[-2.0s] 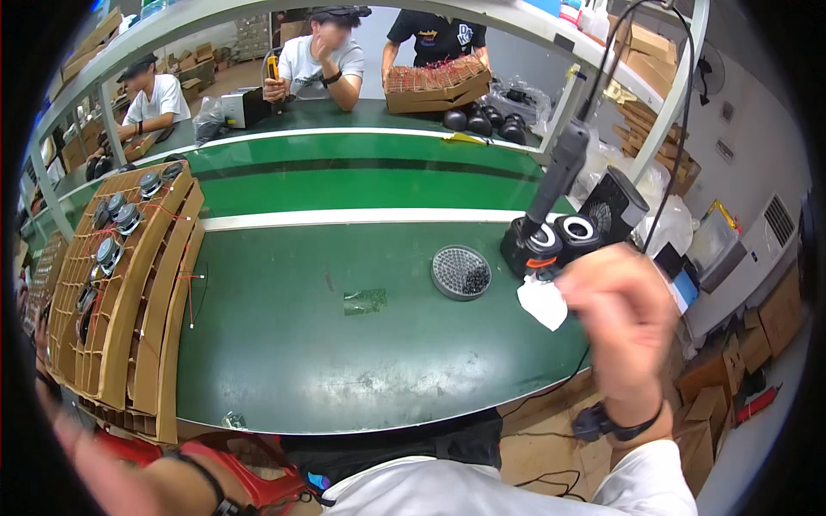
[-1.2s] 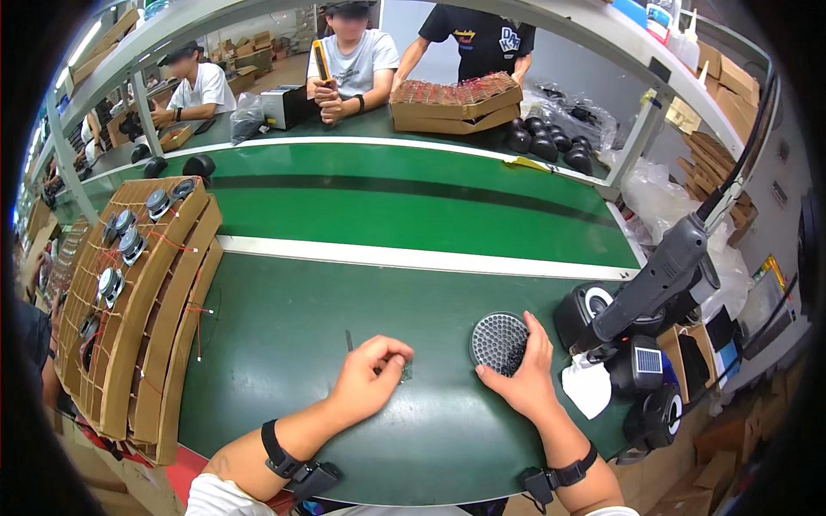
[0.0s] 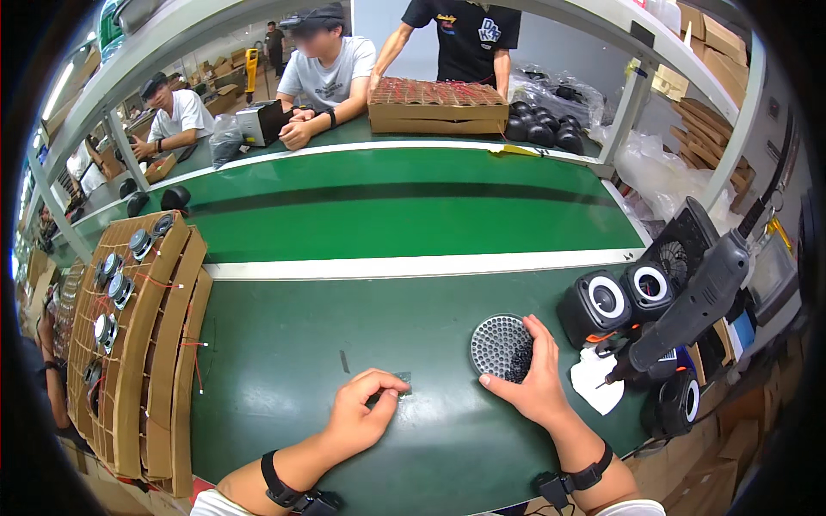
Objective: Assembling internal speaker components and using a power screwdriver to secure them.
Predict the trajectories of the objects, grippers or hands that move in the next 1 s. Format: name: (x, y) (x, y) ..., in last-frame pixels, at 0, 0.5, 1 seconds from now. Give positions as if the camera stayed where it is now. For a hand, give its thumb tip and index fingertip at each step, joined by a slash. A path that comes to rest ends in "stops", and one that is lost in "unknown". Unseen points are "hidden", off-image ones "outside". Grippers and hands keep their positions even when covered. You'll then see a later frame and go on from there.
left hand: (393, 393)/(404, 390) (387, 390)/(398, 387) outside/(450, 491)

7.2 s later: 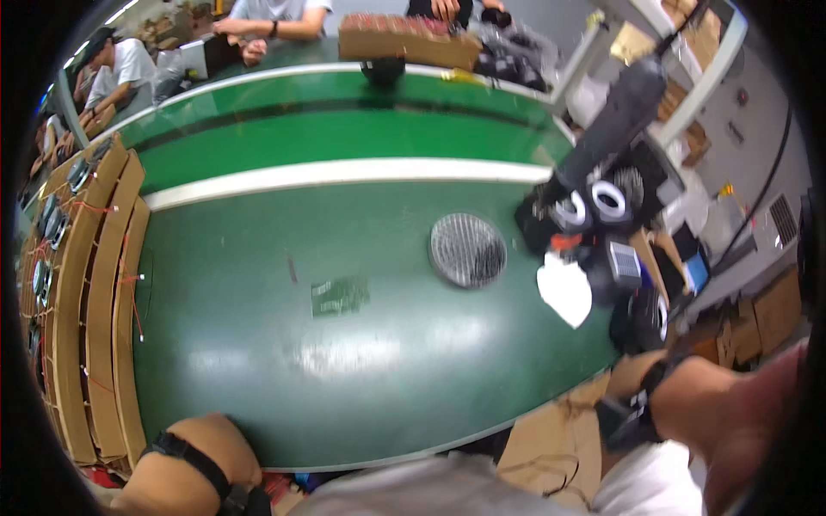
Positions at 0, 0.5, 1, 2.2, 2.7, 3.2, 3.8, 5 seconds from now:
dark gray power screwdriver: (613, 126) (613, 126) (613, 126) (591, 148) (614, 150) (614, 150) (614, 150) hidden
black speaker housing with wired driver: hidden hidden hidden hidden hidden hidden (422, 72) (440, 79)

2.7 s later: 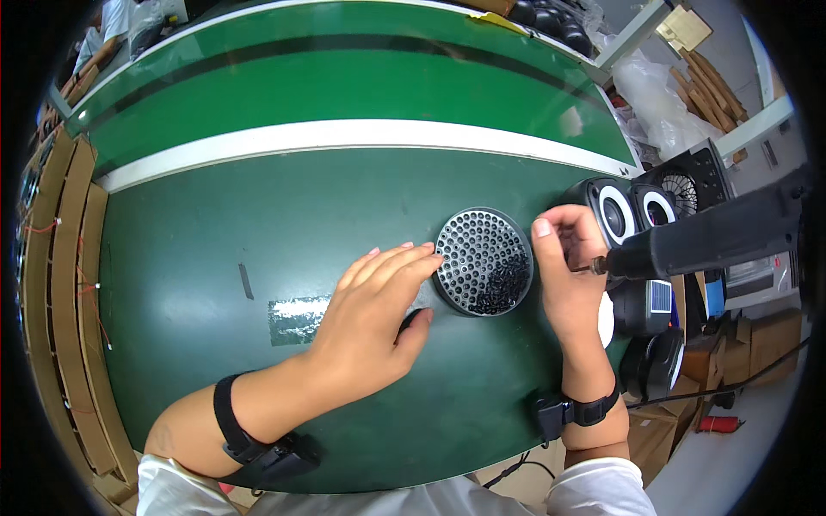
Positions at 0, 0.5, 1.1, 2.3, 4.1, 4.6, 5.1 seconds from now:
dark gray power screwdriver: (710, 236) (710, 236) (710, 236) hidden hidden hidden (668, 233)
black speaker housing with wired driver: hidden hidden outside (474, 13) (337, 336) (344, 339) (329, 331)
left hand: (419, 318)/(437, 261) (421, 314)/(436, 261) (427, 308)/(442, 258) (287, 193)/(294, 168) (319, 378)/(328, 320) (322, 376)/(329, 322) (314, 373)/(323, 318)
right hand: (537, 222)/(544, 225) (522, 237)/(535, 256) (530, 376)/(543, 385) (441, 12)/(495, 23) unknown

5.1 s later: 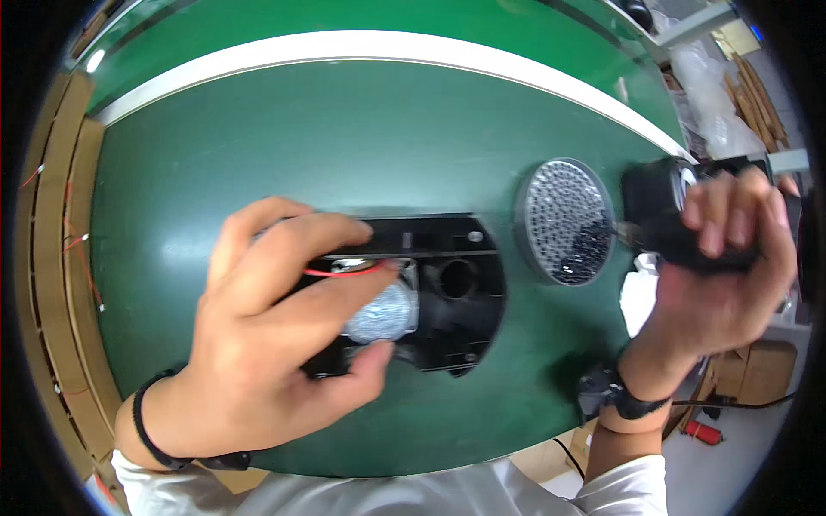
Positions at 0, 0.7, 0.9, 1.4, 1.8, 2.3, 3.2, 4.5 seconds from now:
dark gray power screwdriver: (729, 235) (723, 193) (722, 195) (740, 221) (723, 385) (705, 369) (701, 377) (728, 201)
black speaker housing with wired driver: (385, 294) (384, 295) (383, 296) (394, 299) (434, 280) (443, 272) (450, 272) (383, 326)
left hand: (359, 348)/(384, 278) (339, 353)/(363, 275) (338, 354)/(363, 274) (358, 351)/(387, 282) (380, 348)/(412, 283) (389, 351)/(418, 284) (388, 348)/(410, 295) (337, 383)/(381, 292)
right hand: (774, 218)/(760, 199) (708, 156)/(700, 143) (705, 153)/(690, 159) (782, 207)/(769, 193) unknown

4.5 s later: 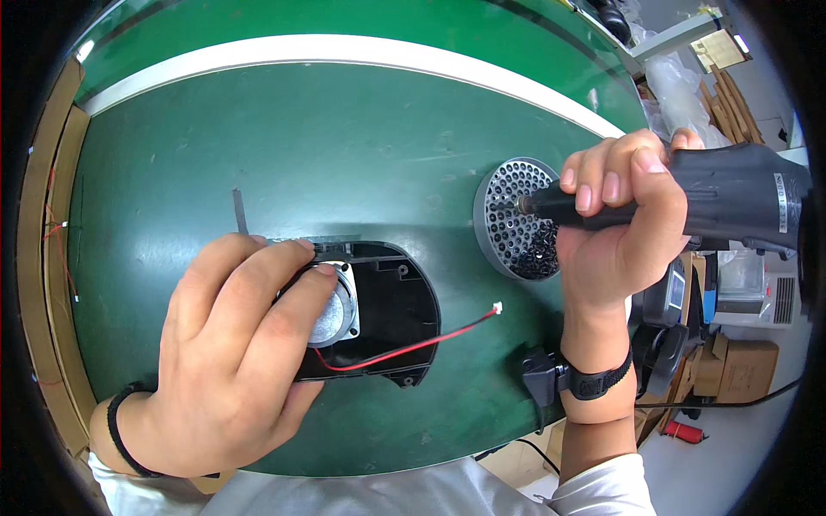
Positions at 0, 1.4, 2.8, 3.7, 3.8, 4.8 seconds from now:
dark gray power screwdriver: (690, 200) (525, 415) (794, 267) (782, 211) (783, 205) (762, 203)
black speaker housing with wired driver: (329, 312) (211, 318) (292, 203) outside outside outside
black speaker housing with wired driver: hidden hidden outside outside outside (286, 203)
left hand: (291, 373)/(325, 278) (317, 340)/(336, 297) (276, 261)/(302, 163) outside outside (265, 281)/(275, 165)
right hand: (648, 155)/(675, 117) outside/(793, 311) (794, 234)/(784, 184) (746, 161)/(747, 151) (748, 158)/(747, 148) (745, 146)/(734, 110)

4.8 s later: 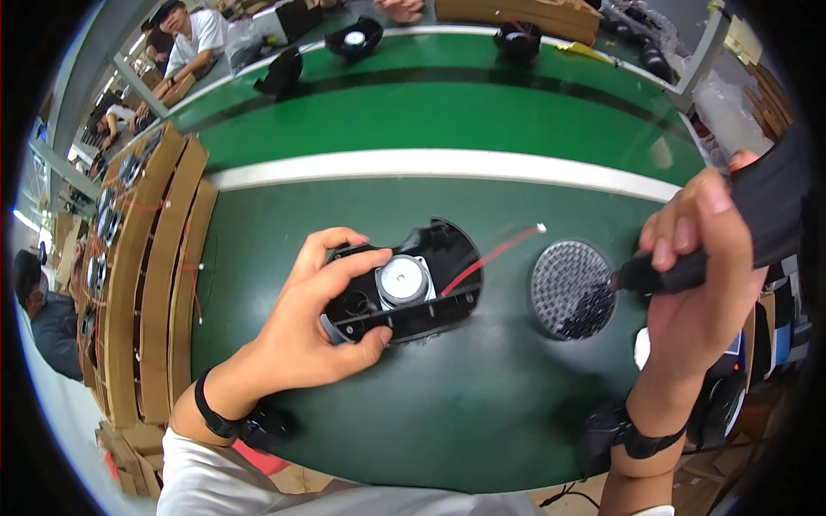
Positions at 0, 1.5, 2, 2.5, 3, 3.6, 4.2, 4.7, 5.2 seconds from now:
dark gray power screwdriver: (742, 226) (660, 259) (662, 226) (671, 226) (652, 307) (470, 325) (458, 327) (429, 328) (628, 338)
black speaker housing with wired driver: (400, 284) (380, 303) (409, 303) (399, 305) (371, 314) (391, 319) (382, 317) (373, 319) (364, 329)
left hand: (376, 331)/(387, 255) (391, 354)/(395, 307) (381, 346)/(383, 298) (383, 351)/(385, 302) (392, 345)/(397, 304) (395, 341)/(399, 299) (387, 337)/(392, 296) (388, 337)/(395, 303) (407, 340)/(412, 294)
right hand: (706, 184)/(708, 146) (690, 233)/(680, 193) (627, 213)/(629, 168) (639, 211)/(641, 167) (768, 314)/(741, 334) (449, 328)/(500, 245) (436, 326)/(486, 247) (407, 341)/(455, 265) (699, 374)/(734, 240)

